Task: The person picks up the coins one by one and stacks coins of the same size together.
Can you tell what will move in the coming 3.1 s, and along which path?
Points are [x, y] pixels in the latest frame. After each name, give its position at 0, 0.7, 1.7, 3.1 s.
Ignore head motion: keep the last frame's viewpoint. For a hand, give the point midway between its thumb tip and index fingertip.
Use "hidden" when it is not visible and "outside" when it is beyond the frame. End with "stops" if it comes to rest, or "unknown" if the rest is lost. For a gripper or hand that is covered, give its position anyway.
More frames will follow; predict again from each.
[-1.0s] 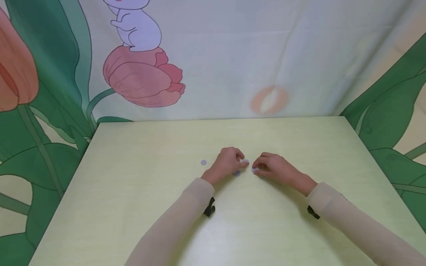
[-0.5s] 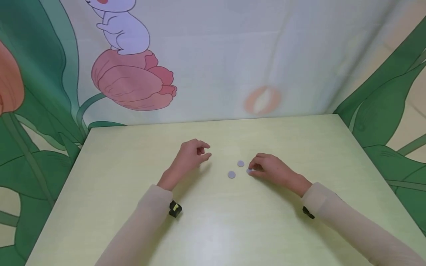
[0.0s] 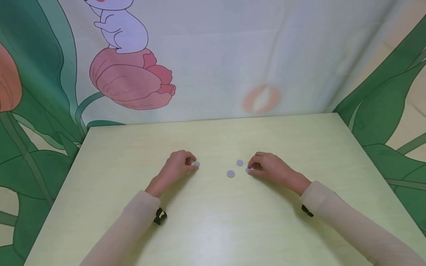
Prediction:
small silver coin: [197, 163] [198, 164] [229, 164] [247, 169]
left hand: [194, 161] [194, 162] [223, 162] [240, 167]

